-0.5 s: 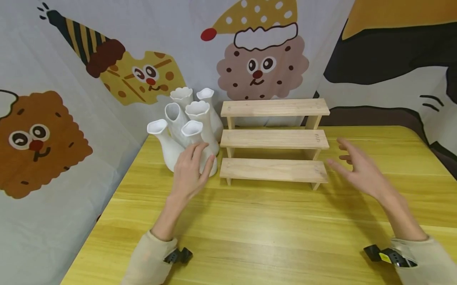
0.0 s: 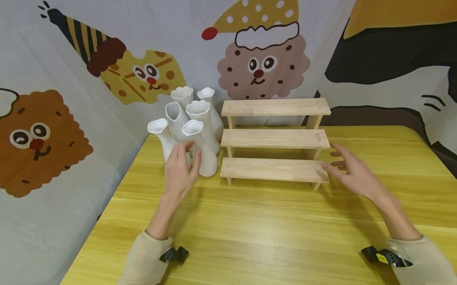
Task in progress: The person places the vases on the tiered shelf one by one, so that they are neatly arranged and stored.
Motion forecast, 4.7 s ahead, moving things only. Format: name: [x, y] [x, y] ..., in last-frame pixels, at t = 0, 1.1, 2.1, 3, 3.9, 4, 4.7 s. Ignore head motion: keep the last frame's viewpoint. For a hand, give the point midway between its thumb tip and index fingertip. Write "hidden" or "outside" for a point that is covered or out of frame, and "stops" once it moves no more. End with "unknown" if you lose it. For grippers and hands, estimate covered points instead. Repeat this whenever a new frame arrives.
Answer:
white bulbous vase with wavy rim: [202, 150] [202, 150] [201, 149] [207, 143] [235, 142] [239, 143] [266, 141]
left hand: [196, 147] [198, 137] [198, 135] [203, 128] [236, 126] [240, 125] [269, 124]
right hand: [330, 153] [323, 165] stops

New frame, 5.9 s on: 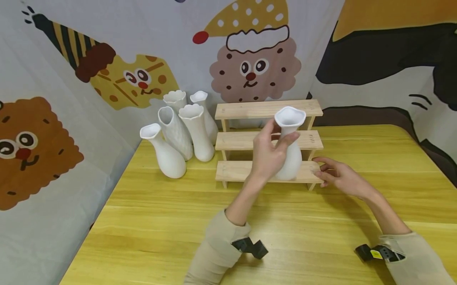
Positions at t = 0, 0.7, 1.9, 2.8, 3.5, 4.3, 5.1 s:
white bulbous vase with wavy rim: [288, 147] [298, 147] [305, 148] stops
left hand: [297, 126] [308, 128] [314, 130] [281, 126] [237, 122] [189, 124] [148, 128]

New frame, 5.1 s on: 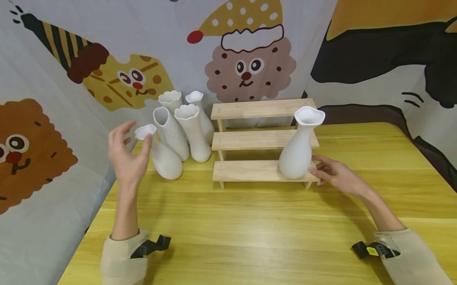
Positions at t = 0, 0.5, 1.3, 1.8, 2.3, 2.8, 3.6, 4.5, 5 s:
white bulbous vase with wavy rim: [162, 154] [162, 154] [161, 155] [161, 155] [163, 155] [173, 156] [194, 153] [224, 149] [233, 149]
left hand: [143, 129] [143, 134] [152, 138] [152, 137] [152, 134] [165, 133] [191, 128] [224, 126] [235, 126]

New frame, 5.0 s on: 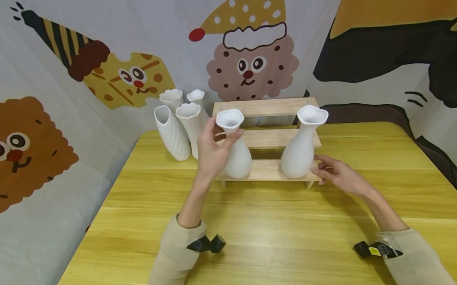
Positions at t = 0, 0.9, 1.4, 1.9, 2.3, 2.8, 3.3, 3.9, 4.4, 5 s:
left hand: [237, 125] [243, 124] [242, 126] [235, 129] [218, 131] [196, 130] [187, 128] [187, 121] [187, 116] [190, 112]

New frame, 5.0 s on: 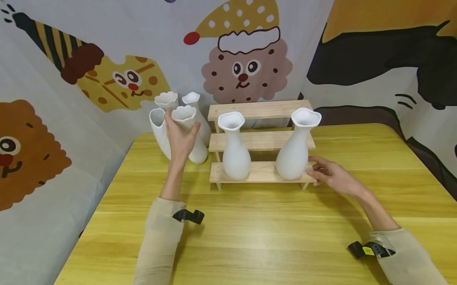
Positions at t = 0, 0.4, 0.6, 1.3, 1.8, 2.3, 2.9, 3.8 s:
white flared vase with scalloped rim: [193, 137] [193, 136] [194, 137] [196, 135] [199, 120] [198, 101] [211, 67] [269, 69]
left hand: [185, 114] [187, 116] [189, 117] [189, 110] [188, 94] [184, 64] [205, 32] [271, 32]

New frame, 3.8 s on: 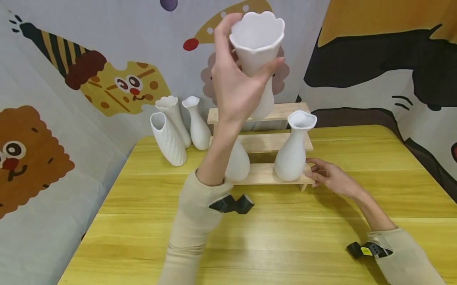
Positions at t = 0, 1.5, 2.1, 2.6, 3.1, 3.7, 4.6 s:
white flared vase with scalloped rim: [259, 74] [282, 99] [283, 104] [284, 107] stops
left hand: [264, 38] [289, 66] [291, 72] [292, 76] [293, 78] [297, 76] [297, 76]

